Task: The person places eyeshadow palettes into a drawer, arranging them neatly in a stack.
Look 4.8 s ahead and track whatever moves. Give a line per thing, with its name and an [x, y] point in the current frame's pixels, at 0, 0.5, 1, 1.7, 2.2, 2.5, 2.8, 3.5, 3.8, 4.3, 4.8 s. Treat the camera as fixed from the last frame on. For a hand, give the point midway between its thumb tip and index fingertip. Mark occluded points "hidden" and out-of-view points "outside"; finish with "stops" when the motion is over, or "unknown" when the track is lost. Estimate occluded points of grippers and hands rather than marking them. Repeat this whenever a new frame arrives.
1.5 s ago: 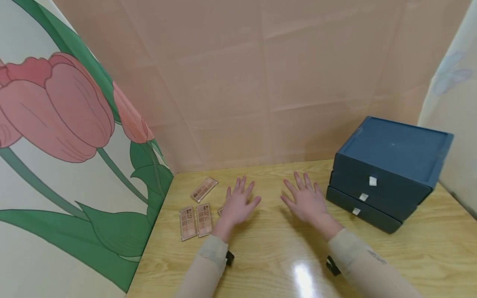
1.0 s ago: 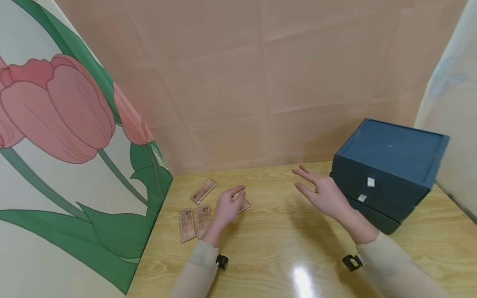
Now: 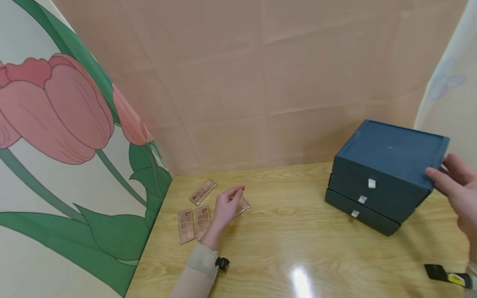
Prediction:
dark blue drawer cabinet: [385, 175] [376, 176] [346, 177] [319, 174] [315, 172] [312, 169] [310, 169] [310, 168] [310, 167] [308, 166] [306, 164]
blue drawer with white pull tab: [379, 178] [372, 179] [348, 183] [322, 181] [317, 179] [315, 177] [314, 177] [313, 175] [313, 175] [311, 173] [310, 172]
left hand: [252, 188] [248, 190] [253, 190] [257, 190] [260, 190] [269, 191] [286, 191] [323, 183] [328, 180] [327, 177] [325, 178]
right hand: [450, 161] [433, 164] [398, 157] [366, 155] [359, 152] [352, 149] [349, 146] [346, 144] [346, 144] [344, 141] [341, 142]

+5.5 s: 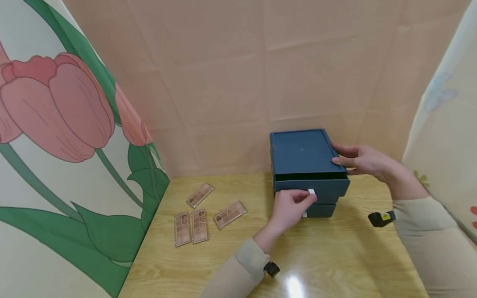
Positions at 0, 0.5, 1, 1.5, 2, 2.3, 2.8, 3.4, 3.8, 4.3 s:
blue drawer with white pull tab: [311, 184] [312, 187] [313, 191] [317, 196] [318, 201] stops
left hand: [325, 196] [326, 202] [328, 208] [332, 220] [333, 229] [334, 230] [331, 236] [263, 219] [238, 212] [233, 218]

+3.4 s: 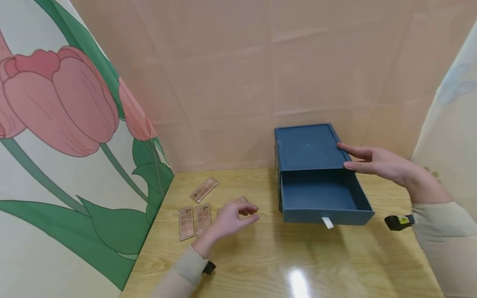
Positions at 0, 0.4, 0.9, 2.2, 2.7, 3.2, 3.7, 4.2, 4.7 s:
pink eyeshadow palette: [234, 209] [234, 209] [234, 209] [231, 205] [236, 196] [257, 185] [295, 183] [324, 184] [323, 192]
left hand: [268, 215] [242, 208] [238, 214] [235, 208] [238, 200] [257, 191] [290, 189] [316, 189] [321, 194]

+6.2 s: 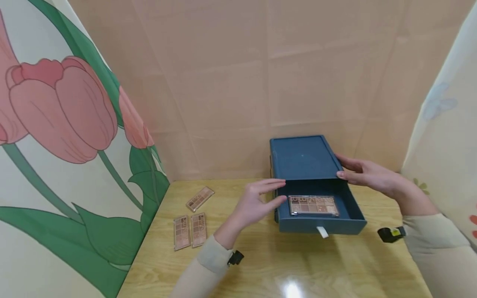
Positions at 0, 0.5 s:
left hand: [294, 191] [242, 189]

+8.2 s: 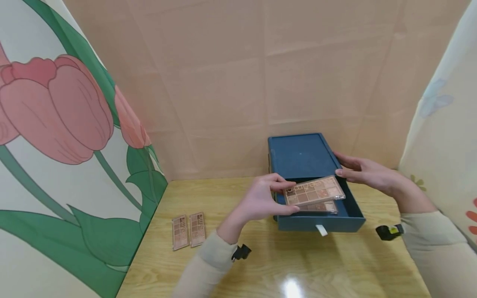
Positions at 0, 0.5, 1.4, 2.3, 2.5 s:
pink eyeshadow palette: [314, 192] [315, 194] [314, 200] stops

